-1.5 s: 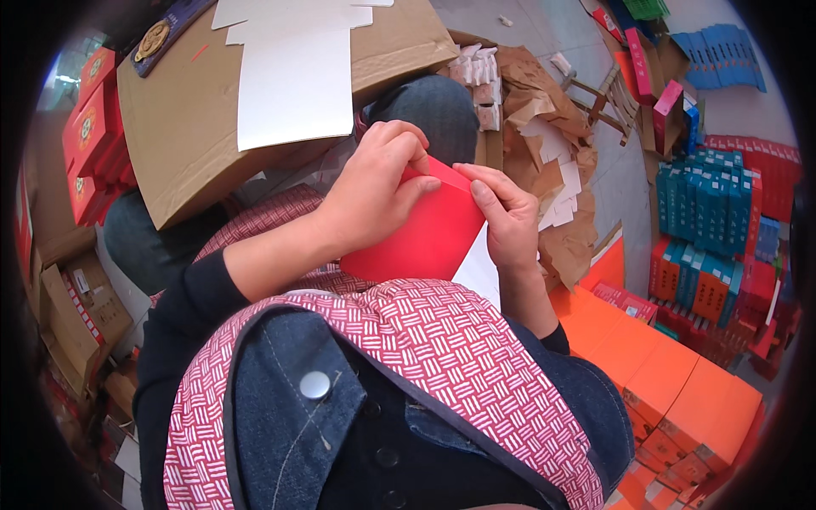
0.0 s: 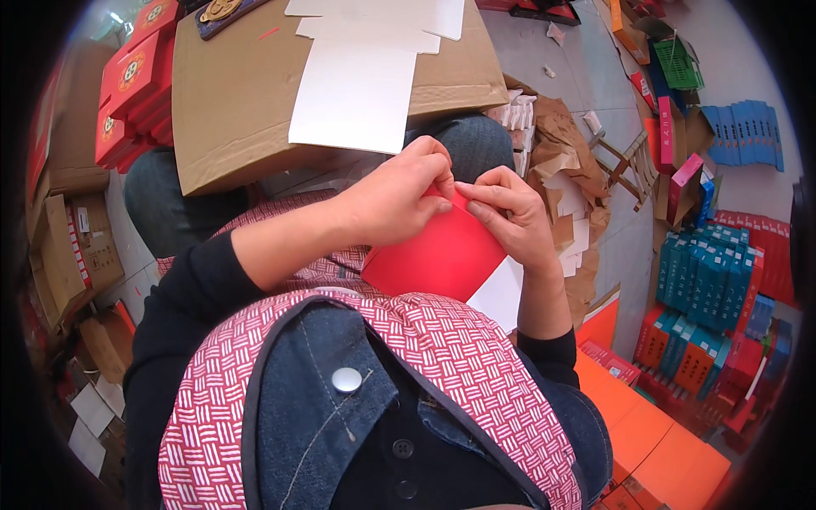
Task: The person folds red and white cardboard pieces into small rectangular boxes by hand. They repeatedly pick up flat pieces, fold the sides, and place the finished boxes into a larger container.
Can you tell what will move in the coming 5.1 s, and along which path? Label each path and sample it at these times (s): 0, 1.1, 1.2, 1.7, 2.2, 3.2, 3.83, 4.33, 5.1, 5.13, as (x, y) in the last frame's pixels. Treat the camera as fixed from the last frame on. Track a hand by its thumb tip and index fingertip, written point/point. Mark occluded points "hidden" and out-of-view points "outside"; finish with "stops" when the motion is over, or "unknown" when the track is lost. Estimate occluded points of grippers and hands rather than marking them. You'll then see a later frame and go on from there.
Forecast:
red gift box with gold emblem: (436, 249) (436, 247) (438, 245) (440, 251) (438, 249) (205, 73) (102, 62) (115, 50) stops
left hand: (442, 207)/(438, 195) (452, 209)/(450, 189) (453, 207)/(451, 188) (454, 219)/(454, 191) (452, 225)/(447, 200) (137, 117)/(158, 105) (98, 68)/(104, 78) (95, 77)/(96, 92) (295, 152)/(297, 123) (296, 153)/(299, 123)
right hand: (472, 206)/(461, 185) (476, 208)/(463, 190) (477, 210)/(466, 193) (513, 228)/(486, 217) (494, 232)/(498, 217) (237, 78)/(251, 40) (298, 71)/(317, 6) (357, 168)/(363, 62) (378, 160)/(380, 120) (380, 160)/(381, 121)

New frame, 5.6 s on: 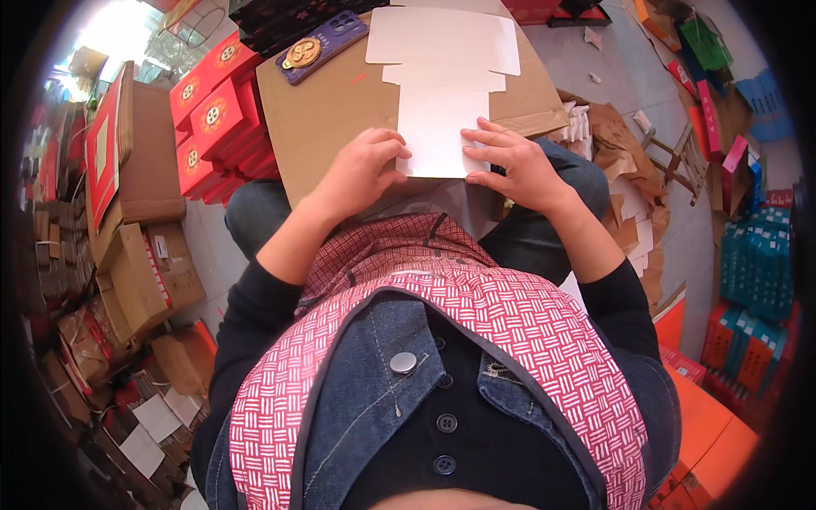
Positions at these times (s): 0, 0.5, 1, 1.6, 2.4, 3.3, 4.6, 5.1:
red and white folding box: (444, 79) (444, 80) (444, 77) (450, 76) (464, 203) (456, 213) (445, 208) (442, 204)
left hand: (398, 176)/(404, 156) (395, 172)/(400, 159) (402, 156)/(399, 152) (421, 113)/(428, 99) (437, 216)/(442, 184) (440, 200)/(419, 152) (418, 175)/(426, 165) (412, 163)/(422, 156)
right hand: (474, 180)/(471, 152) (491, 187)/(476, 160) (479, 175)/(476, 155) (492, 193)/(494, 188) (467, 141)/(450, 161) (444, 182)/(430, 145) (462, 157)/(431, 136) (468, 163)/(434, 140)

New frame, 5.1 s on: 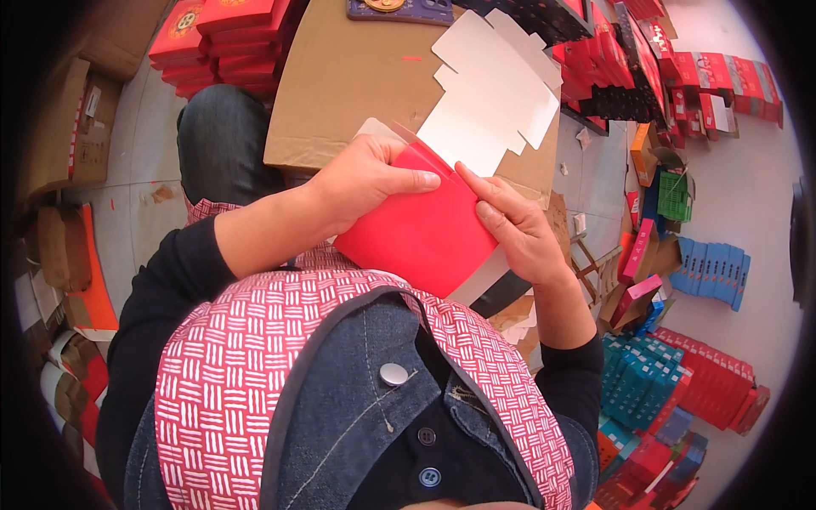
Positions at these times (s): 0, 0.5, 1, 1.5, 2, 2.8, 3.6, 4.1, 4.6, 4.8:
red and white folding box: (421, 223) (419, 229) (411, 226) (410, 224) (425, 154) (414, 174) (437, 215) (435, 198) stops
left hand: (436, 180)/(442, 177) (436, 185)/(441, 181) (440, 181)/(442, 184) (438, 178)/(439, 183) (416, 114)/(410, 56) (413, 88)/(427, 102) (439, 164)/(451, 118) (454, 119)/(454, 109) (444, 112)/(456, 110) (442, 111)/(456, 106)
right hand: (480, 209)/(461, 170) (477, 219)/(455, 178) (472, 211)/(452, 173) (470, 222)/(446, 179) (491, 160)/(507, 124) (516, 136)/(503, 128) (490, 180)/(475, 133) (515, 161)/(497, 128) (498, 148)/(489, 132) (498, 145)/(489, 130)

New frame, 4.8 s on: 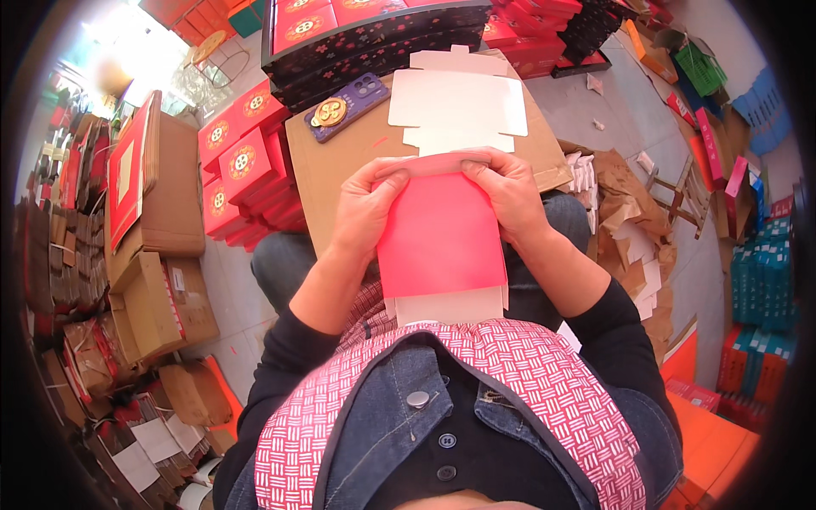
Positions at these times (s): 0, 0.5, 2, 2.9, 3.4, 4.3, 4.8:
red and white folding box: (441, 236) (436, 238) (440, 248) (439, 242) (429, 249) (396, 180) (385, 199)
small white and pink packet: hidden hidden hidden hidden hidden (525, 174) (527, 156)
left hand: (404, 171)/(414, 159) (399, 171)/(403, 169) (444, 217)/(419, 166) (422, 186)/(419, 178) (409, 190)/(408, 187) (350, 183)/(357, 180) (359, 193)/(359, 183)
right hand: (465, 163)/(451, 158) (464, 153)/(450, 160) (446, 181)/(433, 172) (490, 177)/(480, 173) (477, 196)/(469, 188) (558, 218)/(560, 219) (503, 175)/(509, 173)

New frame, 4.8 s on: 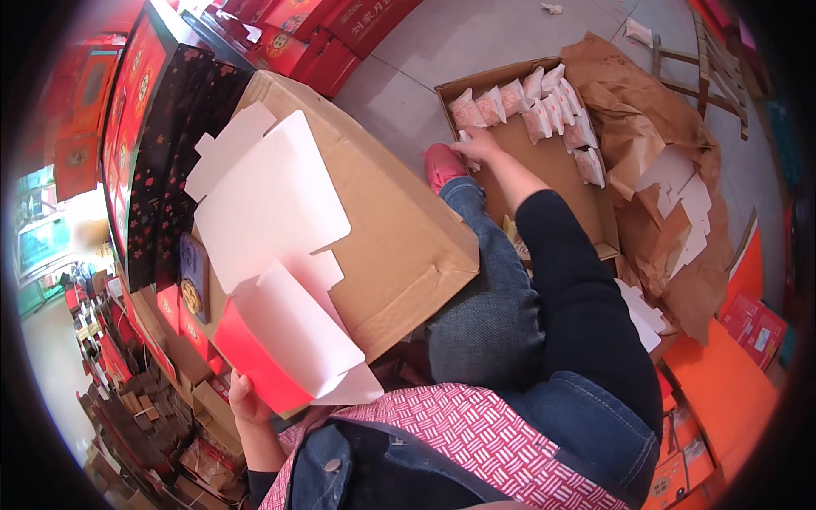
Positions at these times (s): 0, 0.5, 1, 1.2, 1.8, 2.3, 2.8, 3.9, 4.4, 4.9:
red and white folding box: (281, 344) (283, 321) (249, 352) (225, 346) (246, 347) (313, 410) (299, 424) (309, 413) (300, 427) (302, 424)
small white and pink packet: (467, 113) (557, 153) (191, 445) hidden hidden hidden hidden hidden hidden hidden
left hand: (246, 378)/(253, 342) (249, 362)/(255, 336) (250, 383)/(248, 361) (244, 380)/(237, 357) (245, 362)/(198, 334) (250, 377)/(269, 366) (273, 401)/(267, 388) (287, 409)/(267, 377) (289, 418)/(258, 383) (287, 427)/(256, 376)
right hand: (450, 151)/(460, 137) (568, 142)/(571, 124) (156, 410)/(129, 376) (220, 429)/(188, 380) (303, 357)/(259, 331) (306, 386)/(304, 359) (256, 389)/(252, 375) (300, 388)/(297, 372) (252, 401)/(261, 389) (268, 394)/(256, 378)

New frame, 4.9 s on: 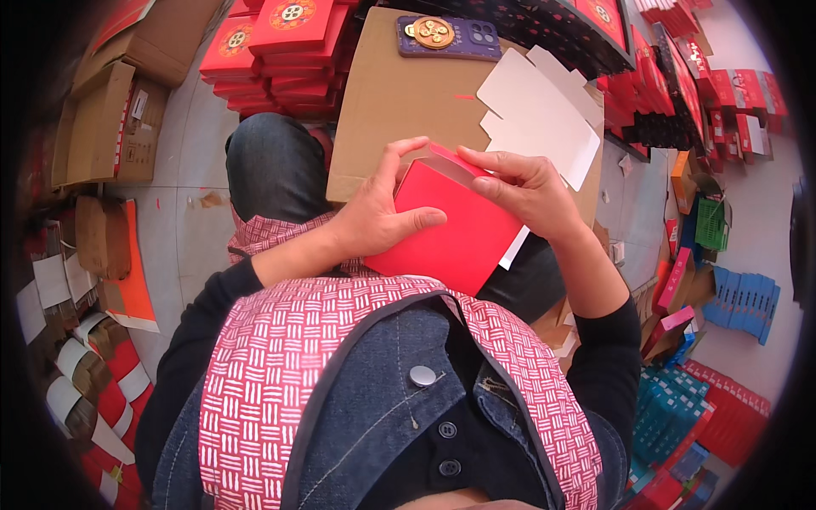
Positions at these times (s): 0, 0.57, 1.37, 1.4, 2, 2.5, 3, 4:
red and white folding box: (446, 229) (454, 230) (453, 229) (453, 229) (457, 227) (457, 239) (448, 248) (265, 77)
left hand: (443, 218)/(426, 146) (442, 204)/(429, 143) (446, 212)/(433, 138) (446, 211)/(434, 138) (443, 198)/(441, 162) (442, 202)/(435, 171) (435, 207)/(432, 179) (256, 65)/(254, 61)
right hand: (475, 181)/(462, 156) (470, 172)/(457, 158) (464, 172)/(447, 149) (463, 173)/(446, 150) (527, 133)/(502, 140) (525, 198)/(518, 194) (499, 229)/(510, 208) (515, 172)/(529, 138)

